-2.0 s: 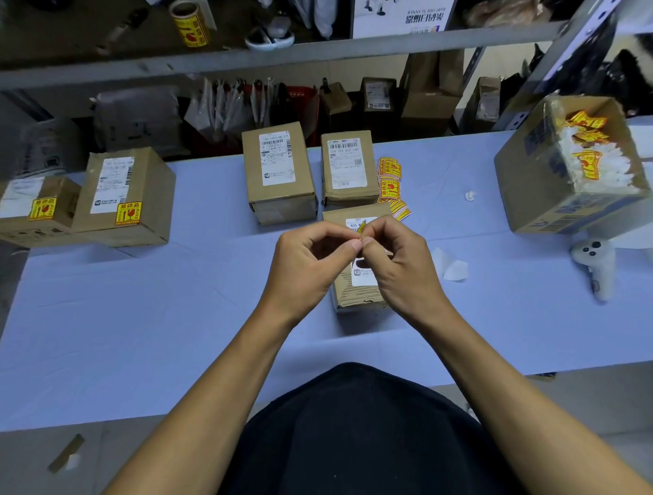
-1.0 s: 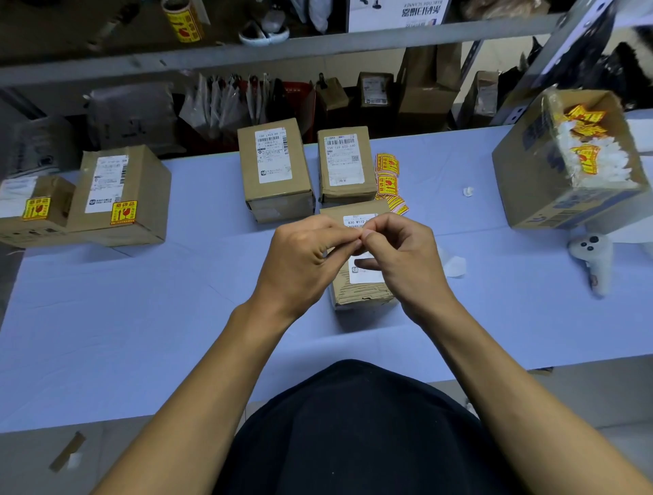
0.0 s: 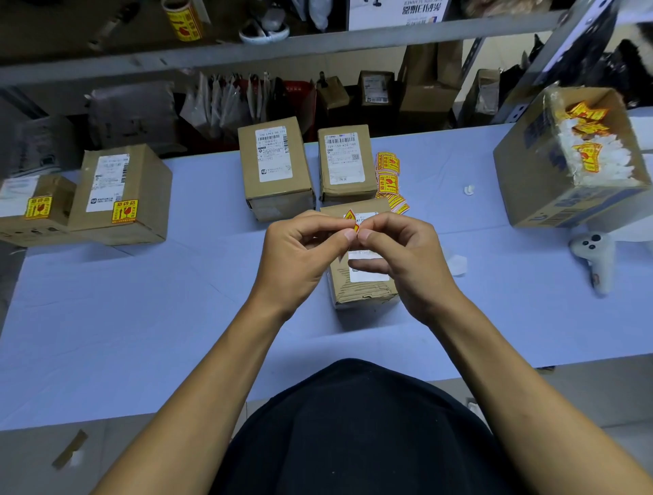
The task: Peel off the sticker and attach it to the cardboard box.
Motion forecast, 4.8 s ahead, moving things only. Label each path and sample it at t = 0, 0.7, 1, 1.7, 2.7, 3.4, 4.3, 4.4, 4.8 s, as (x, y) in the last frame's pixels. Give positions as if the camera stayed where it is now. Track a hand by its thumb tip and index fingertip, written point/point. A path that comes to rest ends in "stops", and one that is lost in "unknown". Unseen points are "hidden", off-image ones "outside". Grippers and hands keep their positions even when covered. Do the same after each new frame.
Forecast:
yellow and red fragile sticker: (352, 223) (361, 223) (361, 227) (356, 229) (376, 246) (377, 249) (396, 254) (398, 258) (398, 274)
white sticker backing paper: hidden hidden hidden (364, 232) (440, 264) stops
left hand: (349, 235)/(355, 222) (353, 237)/(358, 213) (350, 234)/(358, 223) (352, 230)/(362, 239) (358, 242)/(366, 246) (361, 242)/(373, 243) (388, 251)/(392, 257) (387, 254)/(393, 262) (389, 265)/(386, 279)
right hand: (359, 234)/(355, 240) (362, 233)/(358, 239) (360, 229)/(363, 241) (365, 233)/(368, 243) (444, 272)/(442, 268) (392, 248)/(389, 252) (403, 252)/(403, 254) (404, 258)/(406, 260) (401, 273)/(410, 267)

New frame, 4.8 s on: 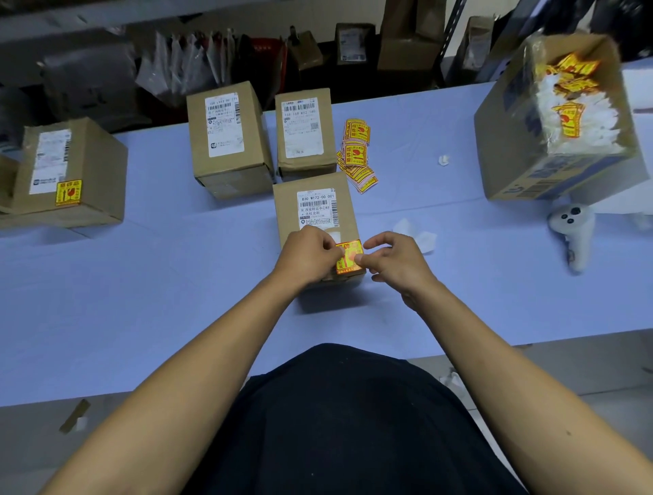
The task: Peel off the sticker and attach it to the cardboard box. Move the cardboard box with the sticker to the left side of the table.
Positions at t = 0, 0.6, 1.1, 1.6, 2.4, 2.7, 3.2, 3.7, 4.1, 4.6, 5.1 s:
cardboard box with white label and torn edge: (318, 227) (318, 227) (318, 227) (318, 227) (318, 227) (318, 227) (319, 233) (231, 272) (142, 208) (156, 170) (150, 161)
yellow and red fragile sticker: (349, 256) (350, 260) (349, 259) (350, 259) (350, 261) (349, 261) (351, 264) (266, 299) (169, 234) (175, 188) (168, 185)
left hand: (339, 247)/(336, 262) (346, 255)/(335, 251) (337, 244)/(333, 253) (337, 243)/(331, 252) (326, 249)/(301, 234) (315, 246)/(284, 215) (303, 223)/(301, 222) (201, 265)/(206, 261) (93, 196)/(106, 195) (115, 143)/(128, 160) (117, 141)/(120, 150)
right hand: (351, 256)/(362, 248) (355, 261)/(366, 260) (358, 257)/(365, 263) (359, 258)/(369, 262) (344, 246)/(355, 240) (340, 252)/(361, 228) (329, 211)/(343, 208) (226, 248)/(250, 238) (129, 187)/(152, 183) (148, 148)/(160, 158) (143, 144)/(158, 147)

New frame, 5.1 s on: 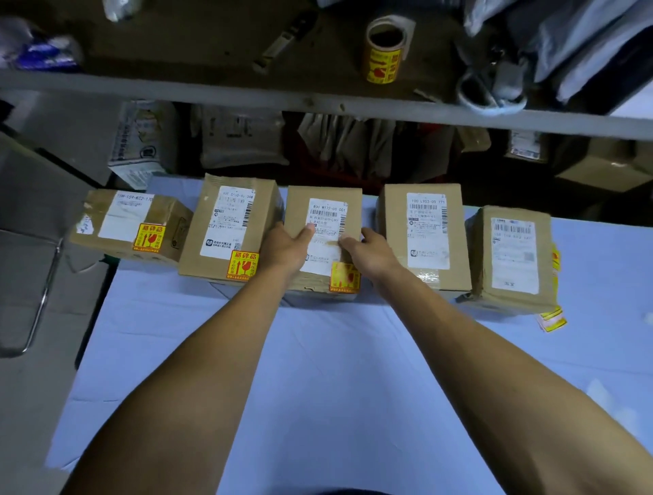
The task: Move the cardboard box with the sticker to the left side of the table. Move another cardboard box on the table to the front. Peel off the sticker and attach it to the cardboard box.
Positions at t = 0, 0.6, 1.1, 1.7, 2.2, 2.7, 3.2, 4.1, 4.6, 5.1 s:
taped cardboard box with white label: (425, 238) (423, 237) (418, 234) (440, 332) (489, 408) (505, 394) stops
yellow and red fragile sticker: hidden hidden hidden hidden hidden hidden hidden (582, 321) (605, 370) (603, 354)
left hand: (312, 223)/(301, 225) (422, 248)/(401, 212) (422, 231)/(390, 194) (447, 343)/(406, 292) (506, 426)/(460, 369) (522, 406)/(493, 350) (557, 381)/(533, 323) (554, 377)/(532, 325) (574, 376)/(563, 358) (543, 396)/(526, 357)
right hand: (341, 235)/(344, 233) (457, 242)/(468, 224) (441, 220)/(447, 217) (478, 339)/(480, 315) (530, 420)/(525, 398) (566, 391)/(556, 368) (566, 321)/(560, 304) (605, 313)/(585, 317) (625, 360)/(618, 367) (594, 349)/(599, 353)

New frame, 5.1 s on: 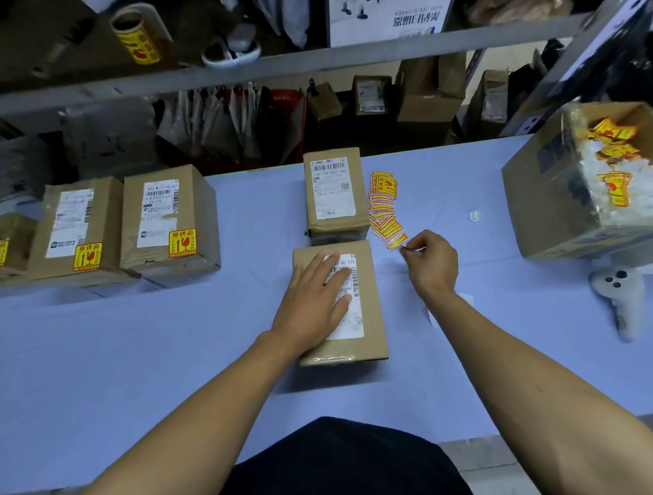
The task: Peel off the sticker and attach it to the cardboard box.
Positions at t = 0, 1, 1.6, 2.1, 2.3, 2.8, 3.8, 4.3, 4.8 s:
yellow and red fragile sticker: (410, 249) (381, 281) (342, 299) (346, 304) (334, 306) (336, 305) (334, 307) (329, 308) (344, 300)
left hand: (347, 292)/(344, 268) (346, 287)/(346, 271) (332, 289)/(334, 295) (347, 293)/(353, 292) (340, 305)/(348, 302) (337, 297)/(340, 295) (342, 299)/(345, 294) (338, 301)/(339, 293) (343, 292)/(345, 290)
right hand: (404, 247)/(407, 249) (372, 259)/(386, 276) (357, 297)/(357, 306) (347, 304)/(341, 307) (351, 312)/(340, 312) (350, 299)/(352, 290) (355, 300)/(351, 302) (346, 299)/(343, 306) (356, 293)/(349, 304)

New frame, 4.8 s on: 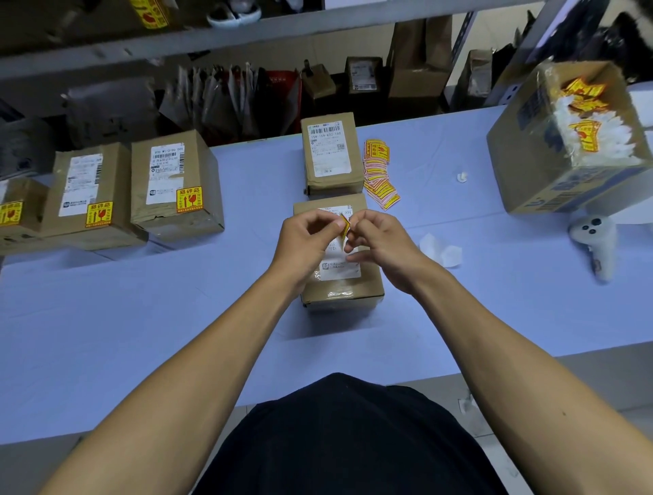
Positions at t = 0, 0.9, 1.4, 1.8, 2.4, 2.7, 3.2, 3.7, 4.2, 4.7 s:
yellow and red fragile sticker: (343, 231) (338, 223) (348, 234) (347, 233) (350, 224) (345, 222) (341, 239) (346, 240) (361, 271) (373, 273)
white sticker backing paper: hidden (410, 244) (432, 256) stops
left hand: (342, 225)/(343, 222) (321, 221)/(328, 221) (330, 227)/(336, 228) (329, 229)/(332, 227) (306, 221)/(316, 228) (330, 225)/(331, 230) (330, 237)/(331, 234) (340, 227)/(329, 218) (352, 267)/(350, 264) (362, 262)/(362, 263)
right hand: (353, 225)/(348, 231) (422, 241)/(416, 247) (425, 266)/(434, 262) (413, 249)/(426, 222) (354, 233)/(352, 232) (352, 233)/(348, 234) (348, 233)/(350, 221) (351, 236)/(346, 233) (372, 264)/(370, 260) (378, 267)/(384, 265)

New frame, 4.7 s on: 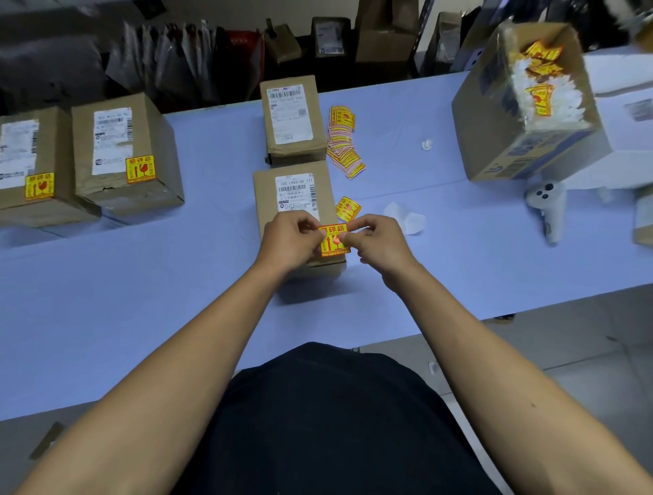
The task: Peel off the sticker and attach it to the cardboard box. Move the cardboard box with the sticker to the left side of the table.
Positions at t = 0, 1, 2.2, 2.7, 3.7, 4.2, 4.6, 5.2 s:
taped cardboard box with white label: (299, 217) (299, 217) (301, 220) (291, 220) (207, 123) (207, 130) (198, 120) (202, 119)
yellow and red fragile sticker: (334, 240) (332, 249) (331, 254) (322, 257) (244, 152) (239, 162) (234, 151) (223, 144)
left hand: (322, 229)/(322, 230) (319, 239)/(319, 240) (282, 201)/(261, 200) (267, 202)/(255, 202) (174, 107)/(182, 109) (178, 110)/(171, 115) (225, 120)/(222, 96) (286, 107)/(270, 85)
right hand: (338, 234)/(344, 231) (338, 243)/(346, 249) (318, 193)/(335, 196) (303, 194)/(326, 194) (213, 95)/(227, 119) (215, 104)/(229, 118) (273, 118)/(282, 94) (315, 107)/(330, 86)

